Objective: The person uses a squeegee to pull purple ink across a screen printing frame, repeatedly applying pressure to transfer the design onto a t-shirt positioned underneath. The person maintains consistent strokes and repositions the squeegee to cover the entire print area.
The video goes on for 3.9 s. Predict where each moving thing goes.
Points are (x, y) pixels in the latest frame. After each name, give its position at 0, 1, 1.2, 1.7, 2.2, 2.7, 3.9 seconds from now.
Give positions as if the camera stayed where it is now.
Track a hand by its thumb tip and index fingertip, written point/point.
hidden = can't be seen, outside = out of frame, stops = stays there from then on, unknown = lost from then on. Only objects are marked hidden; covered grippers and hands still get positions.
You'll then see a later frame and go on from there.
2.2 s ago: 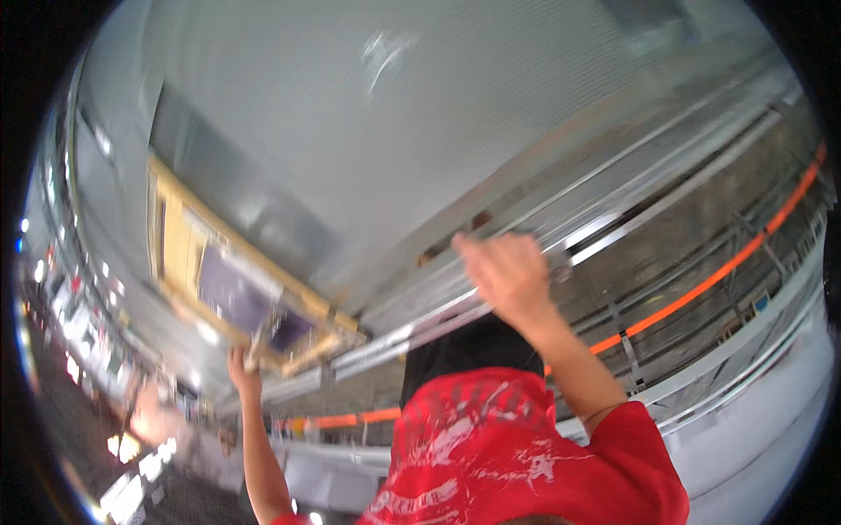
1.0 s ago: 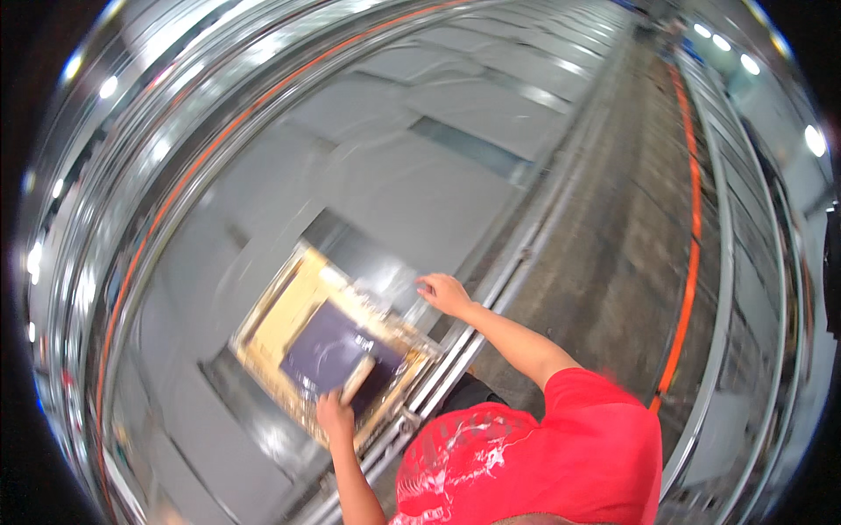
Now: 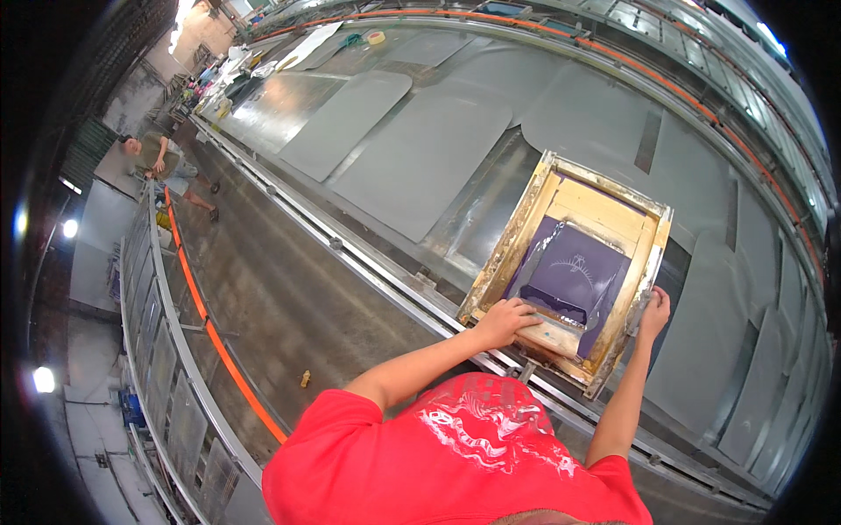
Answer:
wooden screen printing frame: (573, 266) (572, 285) (571, 285) (572, 292) (573, 281) stops
wooden squeegee: (545, 328) (547, 330) (560, 347) (521, 334) (515, 288) (546, 327) (570, 292)
left hand: (514, 330)/(538, 320) (519, 339)/(537, 326) (533, 349)/(554, 339) (488, 330)/(511, 324) (494, 299)/(494, 284) (526, 318)/(536, 314) (544, 281)/(558, 274)
right hand: (654, 293)/(653, 289) (630, 312)/(630, 307) (630, 310)/(630, 304) (634, 309)/(631, 303) (639, 306)/(637, 302) (635, 310)/(637, 306) (587, 316)/(594, 298)

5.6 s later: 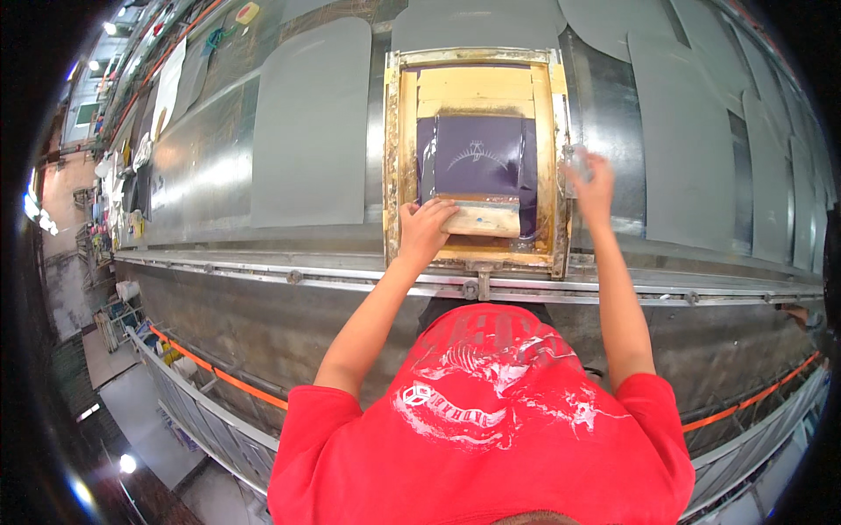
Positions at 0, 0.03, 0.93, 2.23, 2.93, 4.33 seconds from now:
wooden screen printing frame: (477, 157) (477, 157) (327, 157) (337, 167) stops
wooden squeegee: (478, 218) (482, 217) (329, 223) (324, 175) (322, 147) (328, 221)
left hand: (447, 225)/(458, 208) (448, 226)/(460, 208) (304, 241)/(307, 219) (300, 182)/(307, 165) (299, 163)/(304, 146) (306, 229)/(312, 213)
right hand: (560, 174)/(568, 160) (576, 156)/(584, 147) (403, 134)/(406, 131) (353, 186)/(347, 164) (347, 160)/(345, 143) (354, 239)/(347, 215)

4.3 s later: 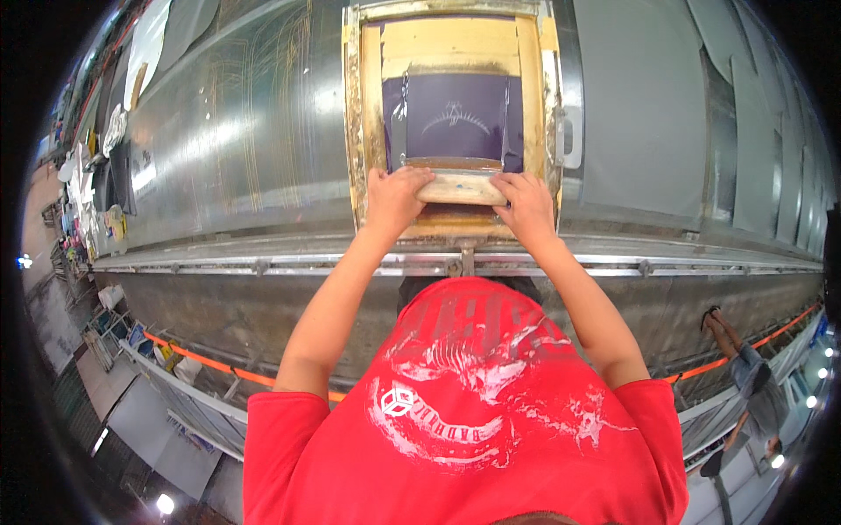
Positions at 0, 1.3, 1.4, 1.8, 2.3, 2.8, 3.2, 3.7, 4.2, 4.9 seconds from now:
wooden squeegee: (460, 186) (427, 180) (419, 163) (460, 230) (456, 192) (445, 89) (435, 200) (461, 226) (453, 181) (460, 169)
left hand: (419, 196)/(432, 176) (423, 203)/(419, 190) (408, 201)/(409, 187) (435, 250)/(450, 222) (419, 206)/(440, 180) (410, 96)/(432, 74) (401, 215)/(417, 188) (428, 247)/(443, 221) (425, 195)/(426, 177) (421, 177)/(437, 162)
right hand: (498, 209)/(494, 180) (472, 241)/(468, 219) (493, 208)/(501, 170) (495, 258)/(490, 240) (492, 221)/(484, 201) (477, 111)/(469, 91) (469, 215)/(460, 200) (500, 249)/(491, 232) (486, 190)/(483, 171) (504, 186)/(493, 165)

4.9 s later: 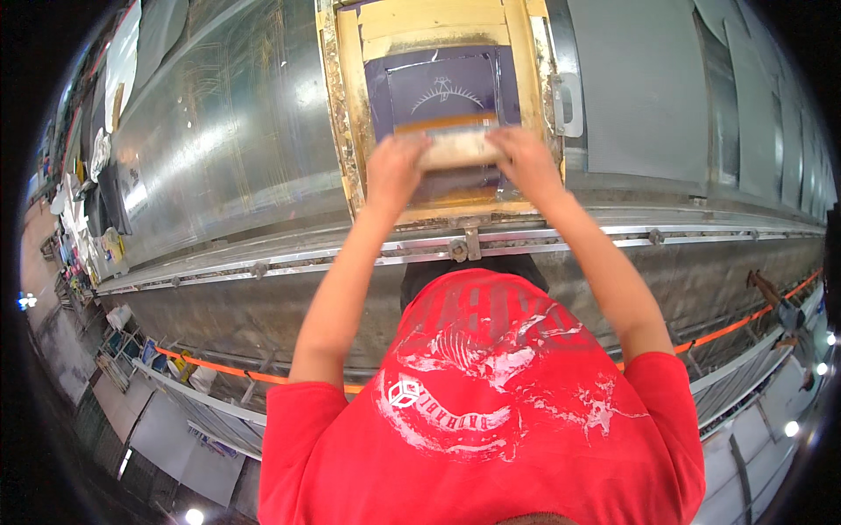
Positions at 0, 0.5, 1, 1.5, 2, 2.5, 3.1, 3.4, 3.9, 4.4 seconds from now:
wooden squeegee: (453, 146) (451, 71) (450, 82) (456, 95) (459, 233) (472, 33) (478, 202) (464, 233) (406, 34) (427, 154)
left hand: (413, 158)/(428, 141) (411, 86)/(419, 64) (406, 96)/(418, 75) (412, 107)/(423, 91) (422, 246)/(439, 223) (427, 40)/(443, 23) (441, 217)/(461, 193) (424, 248)/(443, 221) (377, 59)/(380, 37) (403, 184)/(395, 166)
right hand: (502, 160)/(489, 138) (496, 78)/(485, 58) (498, 93)/(487, 68) (498, 111)/(491, 86) (504, 245)/(488, 228) (514, 44)/(504, 23) (526, 223)/(516, 200) (513, 246)/(492, 231) (561, 70)/(568, 59) (557, 56)/(559, 42)

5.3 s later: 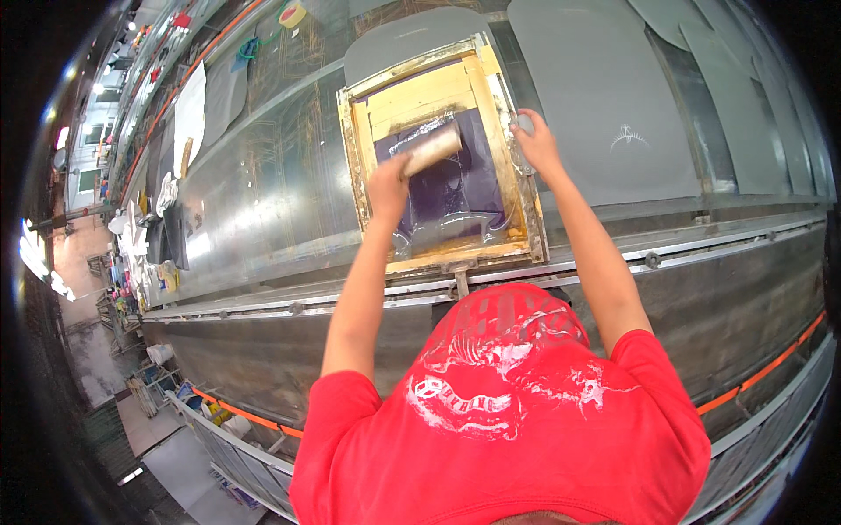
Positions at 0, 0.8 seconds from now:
wooden screen printing frame: (440, 160) (409, 175)
wooden squeegee: (428, 151) (360, 225)
left hand: (400, 172)/(408, 155) (356, 238)/(360, 236)
right hand: (512, 127)/(520, 111) (537, 103)/(528, 101)

